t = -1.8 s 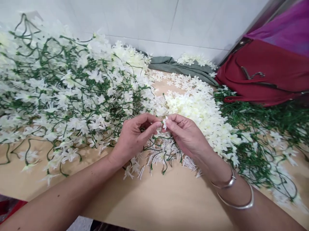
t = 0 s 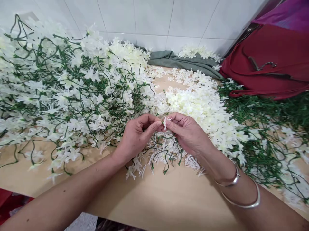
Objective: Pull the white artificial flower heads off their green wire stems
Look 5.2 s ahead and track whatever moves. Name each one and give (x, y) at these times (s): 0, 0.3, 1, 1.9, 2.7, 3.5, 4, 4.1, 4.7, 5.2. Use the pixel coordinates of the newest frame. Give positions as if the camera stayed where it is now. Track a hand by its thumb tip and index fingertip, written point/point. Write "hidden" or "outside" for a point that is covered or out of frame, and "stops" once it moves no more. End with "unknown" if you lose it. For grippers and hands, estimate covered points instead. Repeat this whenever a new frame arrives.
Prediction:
green wire stem: hidden hidden hidden (147, 99) (159, 128) (150, 122) (150, 122) (149, 121) (148, 121) (153, 121)
white artificial flower head: hidden hidden hidden hidden (176, 126) (162, 119) (165, 118) (164, 117) (162, 115) (167, 117)
right hand: (164, 120)/(166, 125) (163, 119)/(164, 123) (186, 111)/(185, 112) (188, 132)/(187, 136) (179, 125)/(181, 124) (183, 127)/(188, 128) (180, 117)/(191, 120) (183, 114)/(195, 117) (174, 116)/(175, 114) (172, 117)/(172, 117)

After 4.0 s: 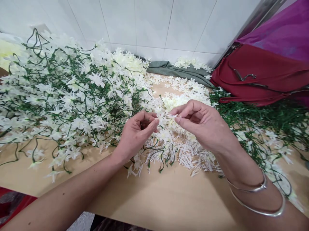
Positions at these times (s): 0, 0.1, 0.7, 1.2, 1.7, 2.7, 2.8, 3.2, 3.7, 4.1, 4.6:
green wire stem: (148, 122) (147, 122) (145, 121) (150, 122) (150, 122) (150, 120) (152, 122) (151, 116) (154, 115) (157, 115) (161, 118)
white artificial flower head: (160, 119) (159, 118) (158, 116) (162, 118) (163, 119) (165, 117) (167, 118) (171, 112) (168, 116) (171, 115) (166, 119)
left hand: (160, 120)/(155, 126) (159, 118)/(154, 125) (159, 118)/(154, 125) (163, 121)/(159, 125) (164, 121)/(162, 119) (162, 120)/(162, 117) (165, 123)/(163, 119) (157, 118)/(160, 114) (153, 115)/(159, 111) (157, 115)/(157, 117) (161, 120)/(162, 120)
right hand: (173, 118)/(182, 120) (175, 115)/(186, 118) (168, 117)/(169, 116) (167, 118)/(167, 118) (168, 118)/(167, 120) (167, 119)/(172, 122) (166, 119)/(173, 122) (170, 114)/(171, 115) (165, 116)/(168, 118) (169, 116)/(171, 116) (164, 118)/(166, 119)

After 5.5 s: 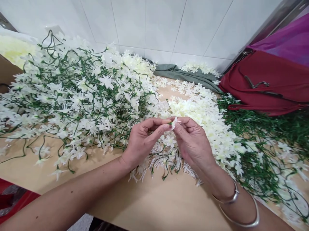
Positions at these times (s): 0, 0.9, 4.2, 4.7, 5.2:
left hand: (171, 125)/(172, 124) (168, 126)/(168, 129) (168, 123)/(166, 126) (172, 124)/(168, 127) (168, 122)/(167, 121)
right hand: (172, 123)/(176, 123) (167, 127)/(173, 127) unknown

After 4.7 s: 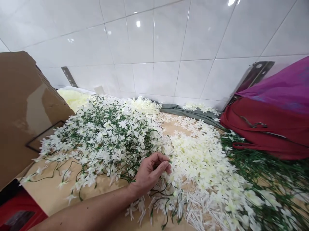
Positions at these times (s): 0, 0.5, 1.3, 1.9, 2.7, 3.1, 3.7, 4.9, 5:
green wire stem: hidden (165, 156) (154, 132) (156, 142) (169, 156) (167, 155) (175, 152) (186, 144) (189, 153)
white artificial flower head: hidden hidden hidden (200, 154) (183, 158) (180, 158) (187, 151) (202, 147) (202, 146)
left hand: (167, 159)/(166, 161) (165, 157)/(166, 155) (153, 131)/(157, 125) (158, 139)/(160, 135) (182, 157)/(182, 158) (181, 155)/(178, 155) (189, 152)/(188, 151) (200, 141)/(199, 146) (199, 142)/(197, 146)

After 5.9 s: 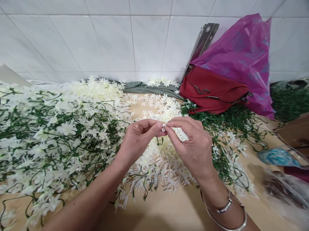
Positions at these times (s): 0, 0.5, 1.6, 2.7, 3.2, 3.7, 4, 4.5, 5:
green wire stem: (160, 140) (159, 140) (151, 130) (150, 125) (148, 126) (147, 127) (147, 127) (148, 128) (149, 128)
left hand: (165, 124)/(166, 128) (166, 124)/(166, 128) (164, 127)/(163, 127) (164, 128)/(163, 124) (161, 123)/(159, 123) (159, 122)/(158, 127) (161, 125)/(158, 130) (162, 125)/(160, 130) (162, 126)/(162, 131)
right hand: (169, 126)/(167, 128) (167, 126)/(164, 127) (164, 128)/(163, 128) (164, 126)/(163, 118) (166, 125)/(168, 126) (164, 127)/(166, 128) (166, 127)/(163, 126) stops

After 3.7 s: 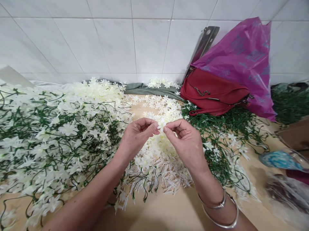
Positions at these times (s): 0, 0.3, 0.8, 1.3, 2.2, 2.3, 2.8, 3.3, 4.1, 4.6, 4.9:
green wire stem: (147, 128) (147, 128) (149, 129) (150, 130) (149, 130) (149, 130) (150, 129) (150, 124) (150, 130) (156, 124) (156, 122)
left hand: (160, 123)/(159, 128) (162, 127)/(159, 131) (163, 126)/(161, 131) (163, 128)/(163, 132) (163, 130)/(161, 132) (164, 129)/(161, 132) (162, 127)/(162, 132) (162, 126)/(159, 122) (161, 129)/(162, 128) (162, 132)/(166, 127) (161, 131)/(164, 125)
right hand: (164, 128)/(167, 130) (167, 128)/(163, 127) (163, 130)/(160, 129) (165, 129)/(162, 129) (164, 131)/(160, 132) (165, 131)/(161, 132) (164, 129)/(163, 130) (167, 125)/(168, 126) (168, 124)/(170, 128) stops

